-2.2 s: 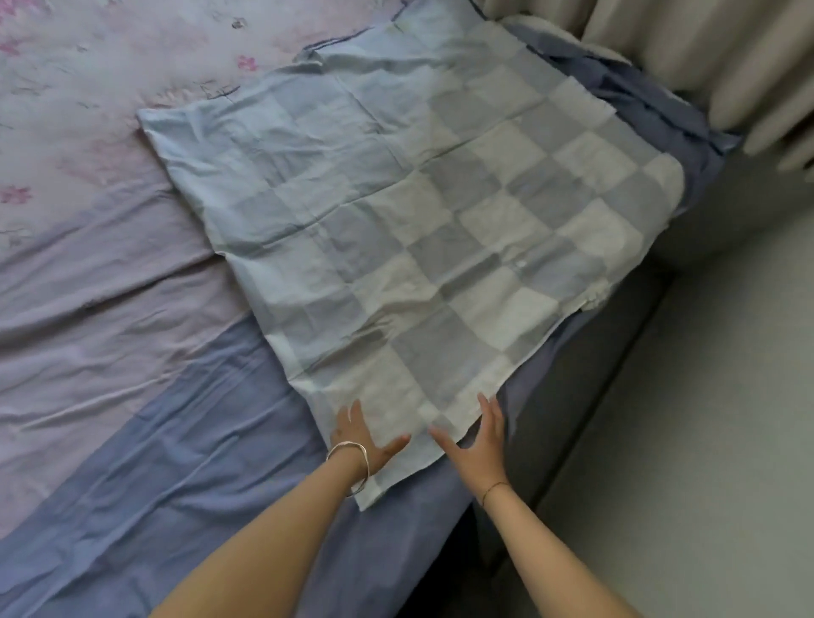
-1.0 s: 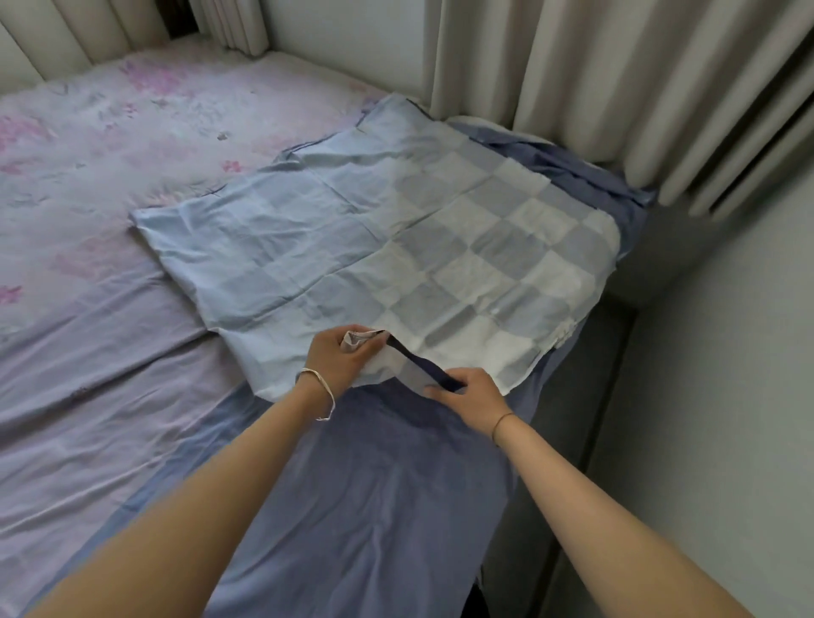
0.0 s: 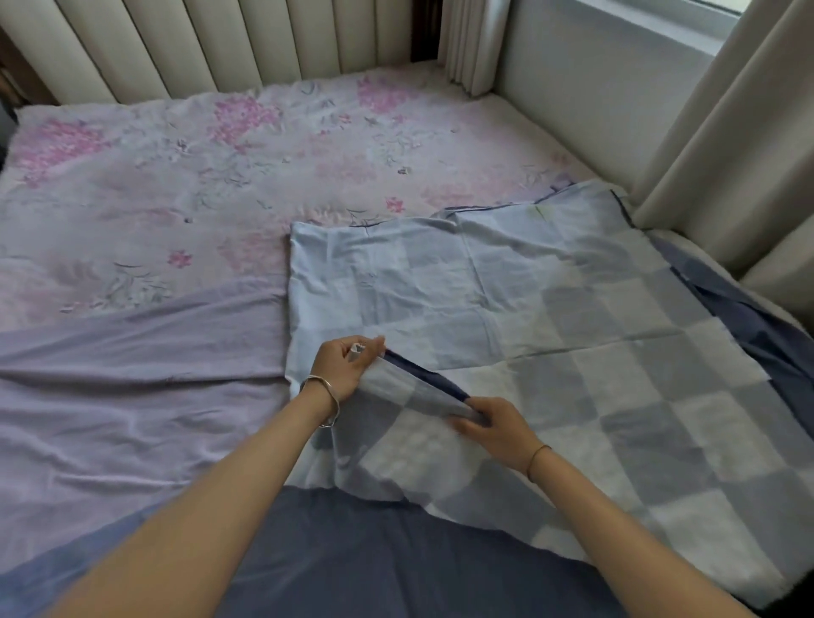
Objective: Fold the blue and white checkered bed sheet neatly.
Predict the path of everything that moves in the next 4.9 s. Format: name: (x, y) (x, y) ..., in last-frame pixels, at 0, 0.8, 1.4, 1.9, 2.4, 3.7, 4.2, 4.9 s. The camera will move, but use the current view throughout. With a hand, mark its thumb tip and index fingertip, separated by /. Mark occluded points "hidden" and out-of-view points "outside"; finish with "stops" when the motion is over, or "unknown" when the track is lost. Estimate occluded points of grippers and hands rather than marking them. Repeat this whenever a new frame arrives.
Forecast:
blue and white checkered bed sheet: (541, 370) (515, 371) (526, 377) (534, 385) (532, 406) (447, 372) (393, 348) (369, 359)
left hand: (385, 338)/(386, 352) (377, 358)/(372, 356) (378, 354)/(374, 368) (376, 367)/(366, 380) (337, 402)/(331, 441) (252, 332)/(258, 345) (248, 290)/(253, 304) (273, 310)/(267, 317)
right hand: (446, 420)/(470, 431) (366, 347)/(375, 347) (384, 401)/(397, 387) (389, 396)/(388, 410) (438, 329)/(429, 338) (342, 452)/(366, 444) (339, 251)/(349, 250) (320, 291)/(328, 285)

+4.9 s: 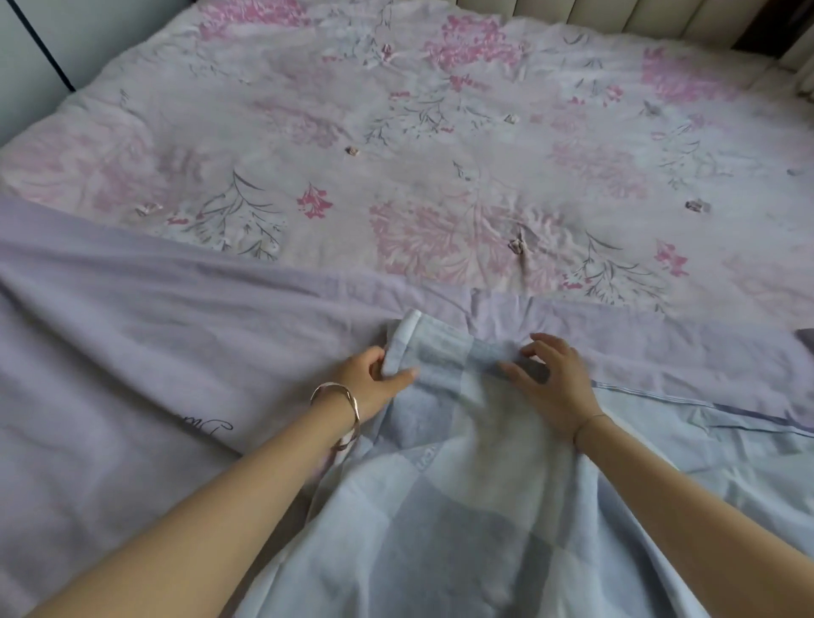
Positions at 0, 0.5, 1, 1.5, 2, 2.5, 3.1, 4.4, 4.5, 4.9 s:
blue and white checkered bed sheet: (509, 497) (485, 473) (545, 544) (597, 588) outside outside outside outside outside outside
left hand: (413, 371)/(398, 381) (338, 345)/(338, 354) outside/(278, 588) outside outside outside outside outside outside outside
right hand: (503, 369)/(517, 361) (459, 342)/(464, 325) (346, 592)/(360, 530) outside outside outside outside outside outside outside

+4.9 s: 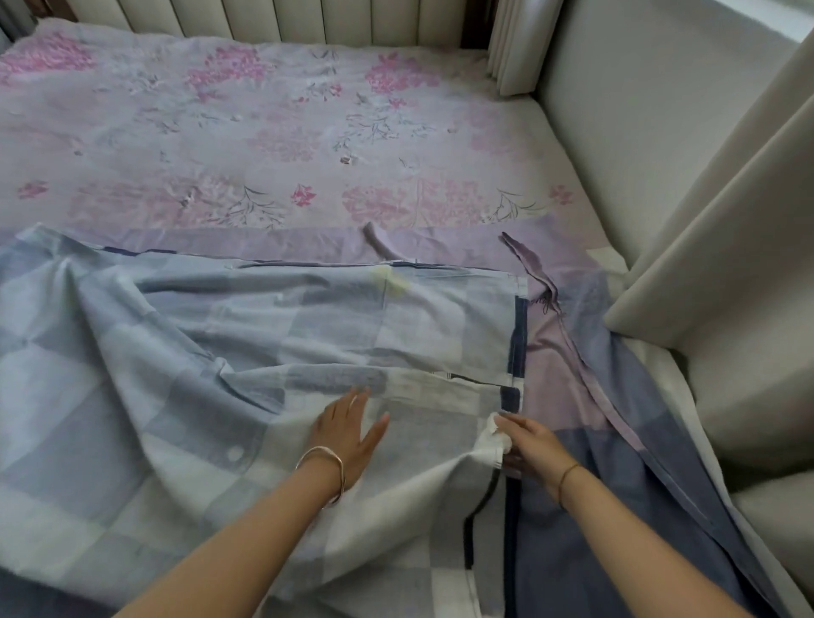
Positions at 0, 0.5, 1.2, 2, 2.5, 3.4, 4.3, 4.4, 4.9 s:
blue and white checkered bed sheet: (248, 427) (295, 383) (349, 371) (326, 386) (303, 406) (195, 371) outside outside hidden
left hand: (383, 414)/(364, 382) (403, 375)/(380, 379) (422, 245)/(410, 252) (443, 369)/(427, 341) (463, 486)/(441, 441) (452, 396)/(427, 351) unknown
right hand: (492, 420)/(492, 418) (486, 379)/(477, 419) (499, 287)/(500, 305) (496, 353)/(514, 359) (499, 452)/(496, 463) (445, 417)/(464, 394) unknown

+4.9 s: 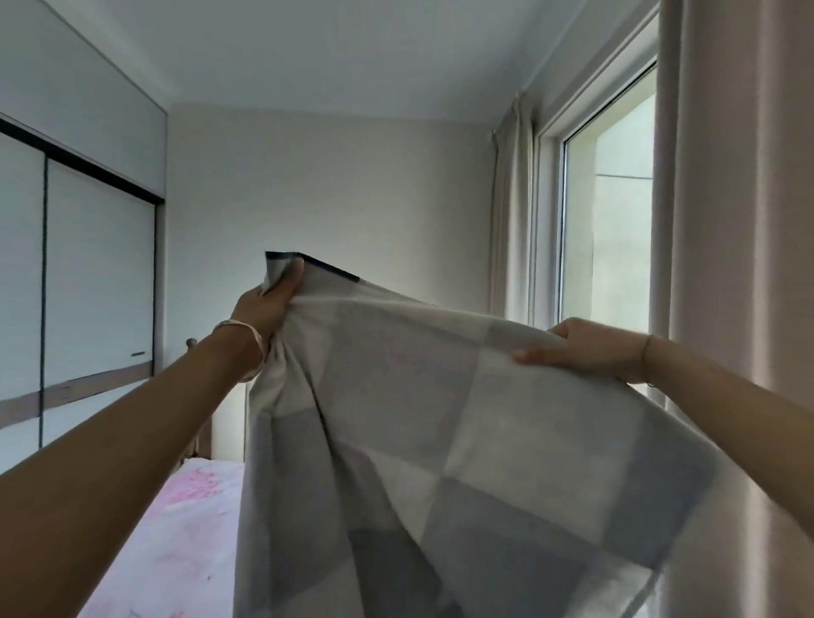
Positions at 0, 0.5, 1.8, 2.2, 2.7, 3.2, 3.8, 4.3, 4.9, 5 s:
blue and white checkered bed sheet: (445, 471) (428, 407) (439, 417) (435, 537) outside outside outside outside outside outside
left hand: (305, 256)/(304, 281) (257, 192)/(246, 238) (343, 291)/(338, 294) (319, 414)/(312, 407) outside outside outside outside outside outside
right hand: (509, 358)/(532, 375) (538, 223)/(523, 252) (507, 300)/(528, 321) (517, 439)/(520, 457) outside outside outside outside outside outside

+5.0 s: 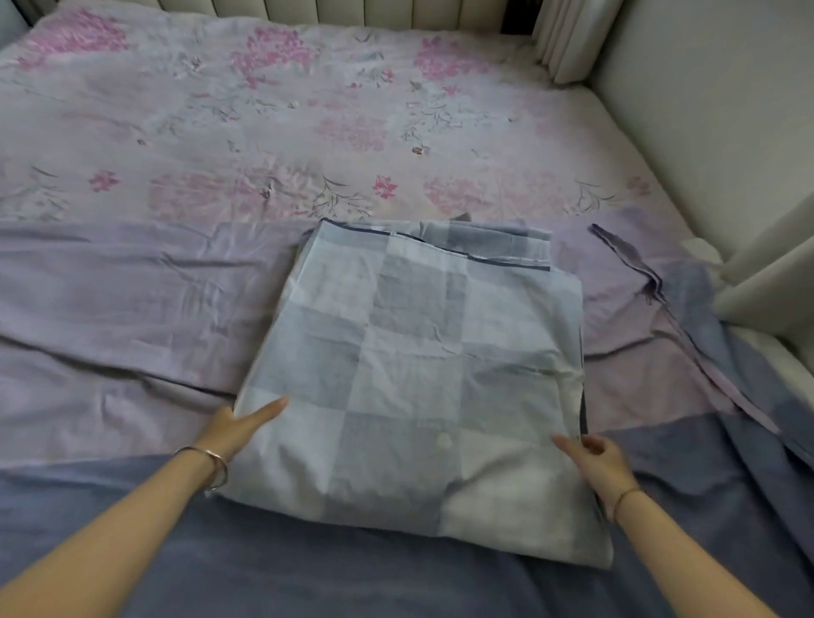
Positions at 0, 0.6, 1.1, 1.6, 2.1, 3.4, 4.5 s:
blue and white checkered bed sheet: (420, 389) (428, 407) (418, 406) (421, 355) (422, 340) (427, 371) (374, 413)
left hand: (291, 407)/(283, 412) (257, 446)/(242, 459) (288, 382)/(275, 382) (298, 289)/(299, 295) (303, 284)/(297, 304) (294, 218)/(303, 244) (308, 570)/(257, 534)
right hand: (551, 438)/(569, 442) (598, 490)/(600, 506) (564, 415)/(569, 421) (528, 316)/(572, 299) (342, 310)/(350, 293) (332, 310)/(394, 318) (495, 550)/(507, 557)

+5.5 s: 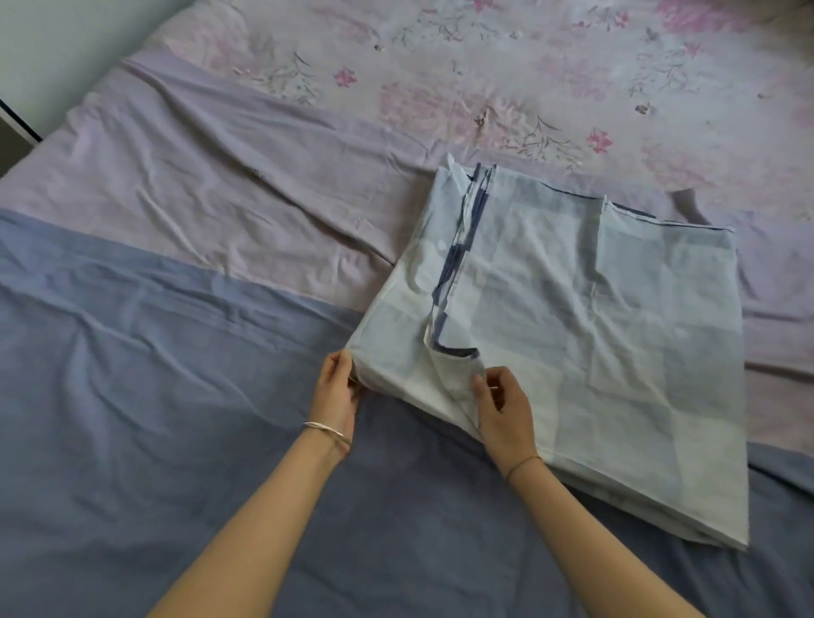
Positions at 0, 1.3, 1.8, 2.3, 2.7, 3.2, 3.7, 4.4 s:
blue and white checkered bed sheet: (566, 344) (562, 353) (546, 354) (550, 354) (551, 357) (549, 350) (534, 342) (525, 304)
left hand: (348, 352)/(358, 357) (366, 388)/(363, 385) (356, 366)/(362, 382) (351, 352)/(346, 381) (342, 366)/(346, 413) (388, 346)/(384, 364) (370, 339)/(363, 354) (441, 203)/(441, 210)
right hand: (476, 375)/(477, 393) (443, 393)/(437, 395) (368, 415)/(377, 405) (402, 438)/(416, 407) (397, 416)/(405, 420) (429, 446)/(436, 430) (418, 397)/(434, 403) (485, 244)/(486, 230)

